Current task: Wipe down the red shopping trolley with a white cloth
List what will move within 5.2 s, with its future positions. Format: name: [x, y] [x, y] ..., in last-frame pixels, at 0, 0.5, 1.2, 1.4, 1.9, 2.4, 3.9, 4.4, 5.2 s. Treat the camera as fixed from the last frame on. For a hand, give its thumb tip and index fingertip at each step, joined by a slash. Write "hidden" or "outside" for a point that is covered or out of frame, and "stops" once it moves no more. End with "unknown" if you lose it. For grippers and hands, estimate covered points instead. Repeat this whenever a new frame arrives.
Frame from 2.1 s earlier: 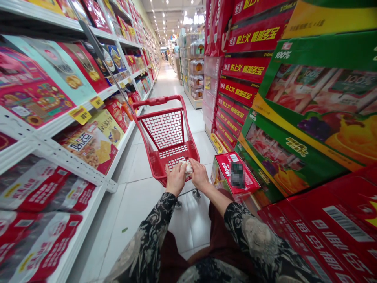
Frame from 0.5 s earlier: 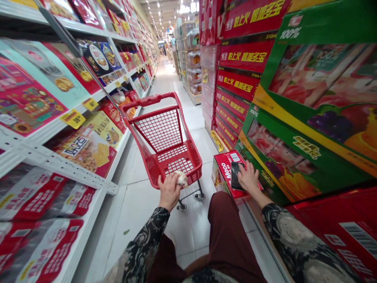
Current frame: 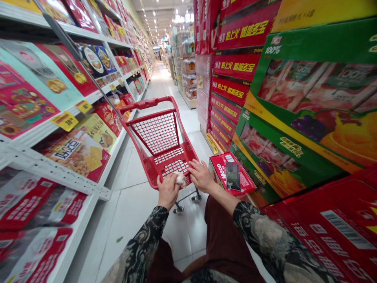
white cloth: [180, 179] [182, 178] [182, 178] [180, 178] [176, 176] [182, 173] [171, 176] [163, 179] [175, 168]
left hand: [176, 182]/[178, 175] [177, 182]/[180, 174] [179, 181]/[181, 173] [174, 183]/[178, 174] [171, 182]/[174, 174] [178, 178]/[182, 170] [167, 182]/[170, 172] [167, 189]/[160, 172] [163, 188]/[166, 177]
right hand: [193, 175]/[187, 169] [204, 169]/[201, 161] [215, 171]/[211, 163] [186, 176]/[181, 170] [185, 173]/[181, 167] [185, 172]/[182, 166] [184, 171]/[183, 160] [161, 185]/[160, 173] [176, 182]/[172, 170]

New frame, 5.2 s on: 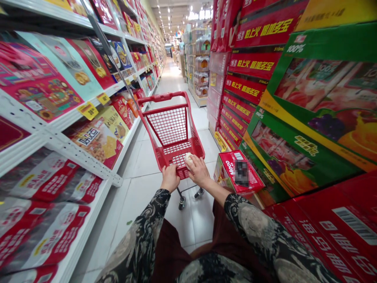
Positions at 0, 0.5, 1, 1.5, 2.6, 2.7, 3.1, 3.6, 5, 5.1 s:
white cloth: [188, 159] [191, 158] [195, 155] [195, 153] [188, 157] [189, 157] [177, 163] [184, 165] [174, 169] [176, 169]
left hand: [176, 176]/[179, 167] [176, 176]/[179, 168] [171, 179]/[172, 167] [171, 179]/[174, 166] [170, 183]/[170, 167] [172, 183]/[171, 167] [176, 182]/[173, 165] [184, 167]/[181, 159] [168, 172]/[172, 166] [171, 171]/[175, 166]
right hand: [189, 171]/[185, 161] [196, 167]/[189, 160] [200, 164]/[194, 156] [201, 162]/[195, 155] [194, 167]/[188, 157] [194, 167]/[189, 157] [182, 174]/[177, 162] [191, 173]/[187, 157] [196, 173]/[188, 161] [198, 172]/[189, 160]

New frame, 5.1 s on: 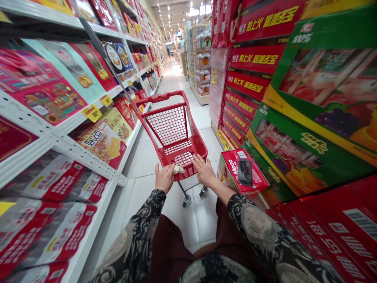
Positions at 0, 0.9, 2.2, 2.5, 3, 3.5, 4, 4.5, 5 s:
red shopping trolley: [174, 141] [172, 145] [162, 149] [162, 148] [164, 149] stops
white cloth: [178, 169] [191, 171] [186, 161] [179, 161] [181, 162] [179, 157] [172, 157] [166, 155] [151, 156]
left hand: [173, 172]/[177, 166] [185, 175]/[192, 169] [183, 167]/[188, 160] [174, 165]/[179, 157] [175, 166]/[181, 159] [175, 162]/[180, 155] [167, 161]/[171, 153] [161, 159]/[166, 153] [143, 164]/[149, 154]
right hand: [200, 172]/[191, 160] [204, 164]/[201, 155] [191, 170]/[190, 161] [193, 171]/[192, 161] [194, 177]/[192, 165] [199, 169]/[199, 157] [195, 168]/[196, 156] [198, 165]/[197, 153] [195, 164]/[196, 152]

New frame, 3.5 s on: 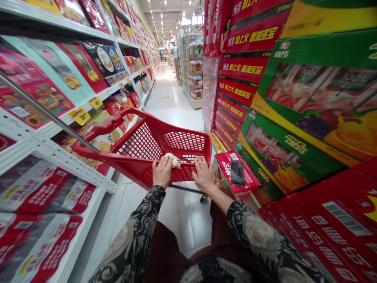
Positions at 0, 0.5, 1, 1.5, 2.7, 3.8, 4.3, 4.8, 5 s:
white cloth: [173, 160] [167, 160] [161, 159] [145, 160] [154, 161] [164, 162] [162, 161] [174, 159] [182, 159]
left hand: [170, 166]/[174, 158] [162, 164]/[166, 156] [155, 162]/[160, 156] [137, 168]/[143, 157] [146, 170]/[150, 158] [165, 178]/[160, 161] [161, 177]/[157, 160] [172, 177]/[169, 161] [172, 176]/[170, 161]
right hand: [194, 171]/[194, 160] [189, 171]/[190, 158] [193, 167]/[191, 156] [190, 166]/[190, 155] [182, 171]/[180, 158] [165, 171]/[161, 160] [164, 169]/[158, 160] [176, 171]/[171, 163] [185, 169]/[179, 163]

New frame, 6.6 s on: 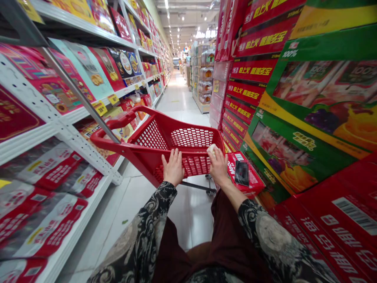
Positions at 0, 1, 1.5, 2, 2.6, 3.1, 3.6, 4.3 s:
white cloth: [211, 150] [214, 149] [220, 147] [205, 147] [197, 148] [209, 147] [217, 149] [210, 165]
left hand: [182, 167]/[181, 152] [180, 164]/[178, 150] [182, 165]/[181, 151] [181, 166]/[181, 151] [186, 167]/[185, 152] [186, 166]/[185, 152] [186, 167]/[186, 152] [189, 168]/[192, 153]
right hand: [214, 163]/[209, 151] [216, 161]/[212, 149] [219, 160]/[217, 148] [209, 159]/[203, 149] [201, 159]/[194, 150] [211, 159]/[206, 148] [219, 159]/[213, 149] [213, 175]/[206, 169]

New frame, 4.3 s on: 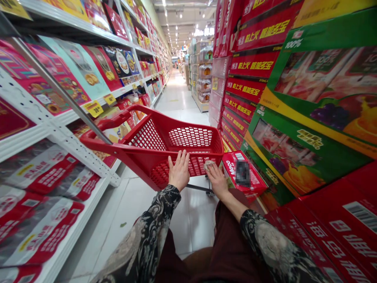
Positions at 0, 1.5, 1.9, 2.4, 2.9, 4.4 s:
white cloth: [209, 165] [194, 170] [188, 162] [175, 157] [173, 170] [147, 157]
right hand: [212, 177]/[204, 170] [199, 178]/[190, 174] [192, 173]/[183, 167] [182, 169]/[172, 164] [180, 179]/[170, 176] [155, 168]/[145, 164]

